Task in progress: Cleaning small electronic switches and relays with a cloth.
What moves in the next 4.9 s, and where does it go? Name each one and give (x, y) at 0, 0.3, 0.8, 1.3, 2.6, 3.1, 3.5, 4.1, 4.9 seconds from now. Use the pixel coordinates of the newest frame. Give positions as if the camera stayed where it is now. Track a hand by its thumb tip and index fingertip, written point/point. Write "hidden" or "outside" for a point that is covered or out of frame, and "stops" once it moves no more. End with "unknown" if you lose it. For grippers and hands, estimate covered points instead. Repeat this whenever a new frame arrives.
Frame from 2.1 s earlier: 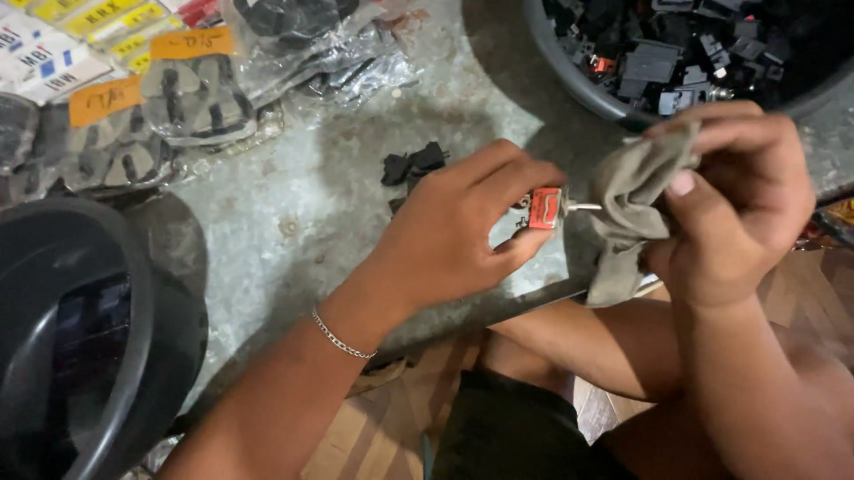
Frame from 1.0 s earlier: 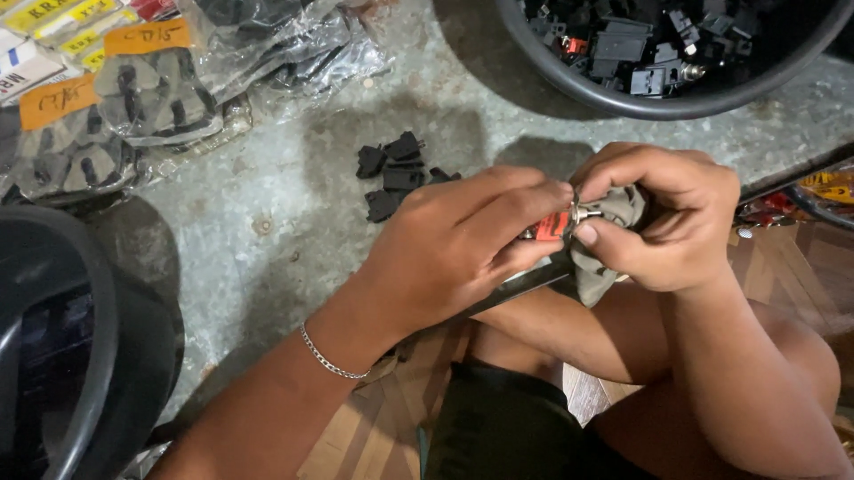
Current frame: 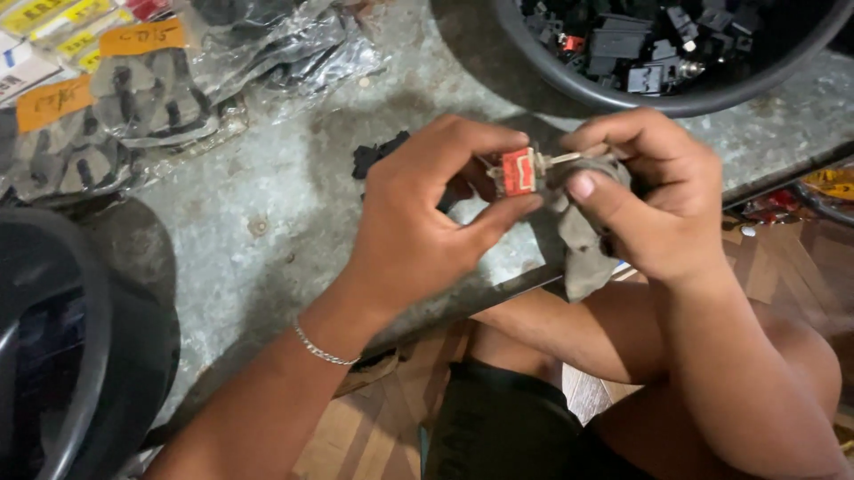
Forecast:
grey cleaning cloth: (587, 233) (606, 252) (624, 273) (641, 221) (581, 216) (580, 239) (597, 213) (591, 212) (600, 213)
red toggle switch: (519, 171) (542, 211) (634, 243) hidden hidden hidden hidden hidden hidden
red toggle switch: hidden hidden (407, 237) (409, 227) (529, 212) (548, 238) (556, 203) (551, 201) (555, 218)
left hand: (536, 204)/(522, 146) (549, 245)/(548, 190) (459, 146)/(455, 98) (441, 240)/(439, 176) (529, 214)/(548, 184) (551, 224)/(563, 206) (555, 228)/(556, 189) (556, 239)/(543, 168) (547, 238)/(560, 203)
right hand: (580, 185)/(579, 146) (615, 210)/(612, 196) (736, 199)/(698, 190) (694, 125)/(665, 137) (555, 223)/(552, 138) (577, 205)/(592, 234) (625, 174)/(610, 202) (600, 198)/(602, 197) (621, 231)/(581, 188)

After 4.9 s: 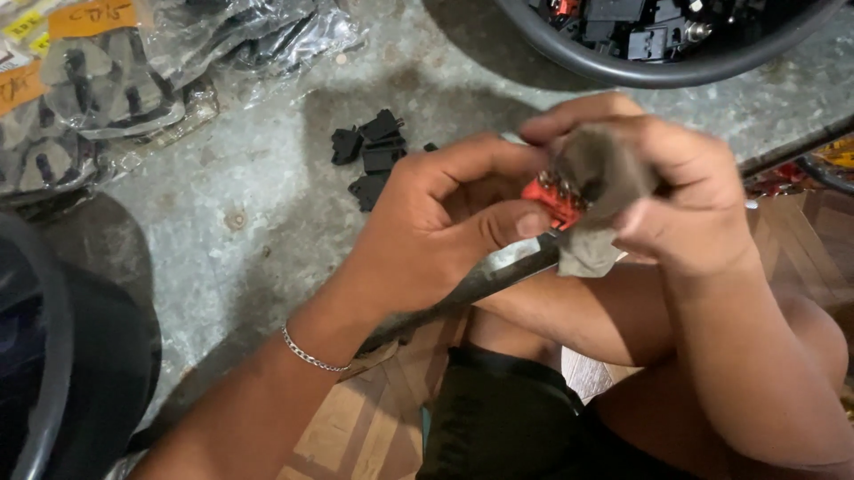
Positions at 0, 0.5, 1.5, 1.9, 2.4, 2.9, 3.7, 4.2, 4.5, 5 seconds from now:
grey cleaning cloth: (603, 193) (588, 224) (569, 253) (570, 249) (614, 216) (602, 230) (597, 267) (597, 264) (622, 209) (608, 240)
red toggle switch: (554, 200) (552, 224) (534, 255) (531, 258) (548, 210) (538, 184) (537, 229) (537, 228) (549, 166) (526, 135)
left hand: (545, 223)/(559, 184) (547, 245)/(556, 179) (544, 249)/(538, 208) (543, 244)/(531, 226) (544, 221)/(529, 190) (537, 208)/(533, 151) (546, 250)/(530, 226) (540, 246)/(534, 220) (559, 201)/(528, 157) (529, 170)/(492, 130)
right hand: (626, 213)/(581, 166) (581, 286)/(542, 177) (542, 286)/(576, 229) (545, 289)/(579, 232) (625, 195)/(615, 211) (584, 211)/(561, 151) (565, 247)/(564, 216) (563, 242)/(573, 218) (617, 154)/(623, 116) (588, 210)/(579, 181)

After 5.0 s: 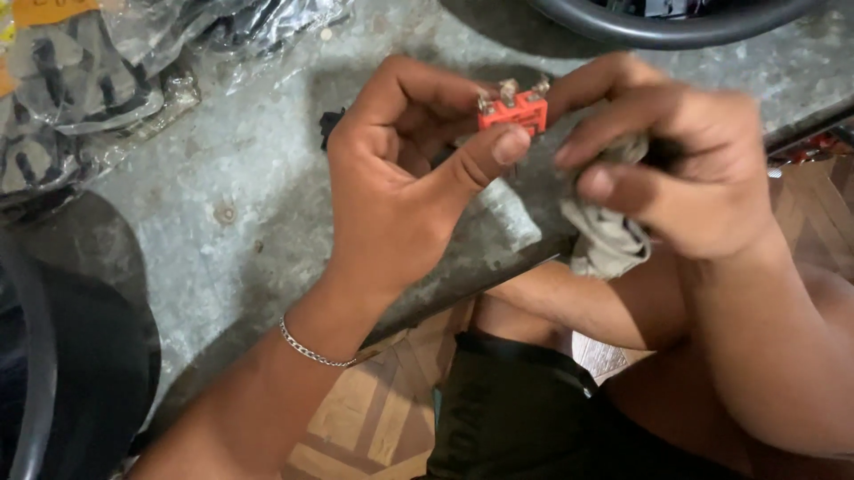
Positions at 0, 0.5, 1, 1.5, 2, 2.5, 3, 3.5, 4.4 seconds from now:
grey cleaning cloth: (607, 224) (617, 230) (711, 204) (614, 216) (607, 201) (549, 178) (509, 208) (542, 188) (557, 158)
red toggle switch: (512, 113) (576, 166) hidden hidden hidden hidden hidden hidden hidden
bunch of small black switches: (331, 128) (331, 128) (331, 128) (389, 124) (444, 133) (364, 158) (359, 175) (389, 171) hidden
left hand: (518, 152)/(476, 110) (567, 232)/(505, 196) (358, 44)/(347, 74) (452, 150)/(436, 118) (460, 137)/(451, 105) (380, 178)/(374, 161) (373, 203)/(348, 114) (384, 188)/(393, 133) (433, 148)/(432, 129)
right hand: (585, 192)/(575, 161) (627, 176)/(616, 179) (811, 79)/(758, 59) (640, 124)/(616, 103) (586, 115)/(599, 98) (545, 158)/(578, 99) (502, 178)/(521, 153) (559, 140)/(533, 109) (579, 132)/(577, 54)

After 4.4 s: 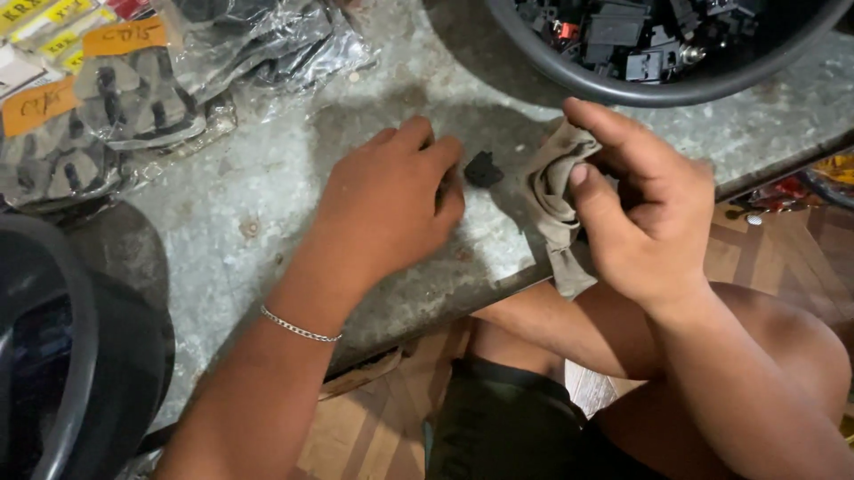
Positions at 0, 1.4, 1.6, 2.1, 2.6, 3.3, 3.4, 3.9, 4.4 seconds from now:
grey cleaning cloth: (559, 197) (551, 247) (562, 218) (575, 212) (648, 265) (653, 208) (641, 201) (599, 195) (544, 217)
small black switch: (482, 169) hidden hidden (514, 165) (666, 216) hidden hidden hidden hidden
black push-button switch: hidden (401, 159) (401, 159) hidden hidden (422, 186) (435, 175) (506, 205) (483, 221)
left hand: (445, 183)/(445, 166) (531, 216)/(541, 201) (552, 237)/(549, 199) (516, 190)/(494, 189) (453, 137)/(446, 134) (407, 204)/(431, 179) (425, 191)/(435, 167) (512, 217)/(512, 193) (513, 241)/(532, 219)
right hand: (579, 176)/(577, 109) (552, 205)/(542, 192) (575, 178)/(560, 164) (604, 203)/(580, 162) (756, 174)/(701, 230) (680, 138)/(700, 96) (654, 149)/(677, 105) (615, 207)/(641, 91) (505, 285)/(506, 156)

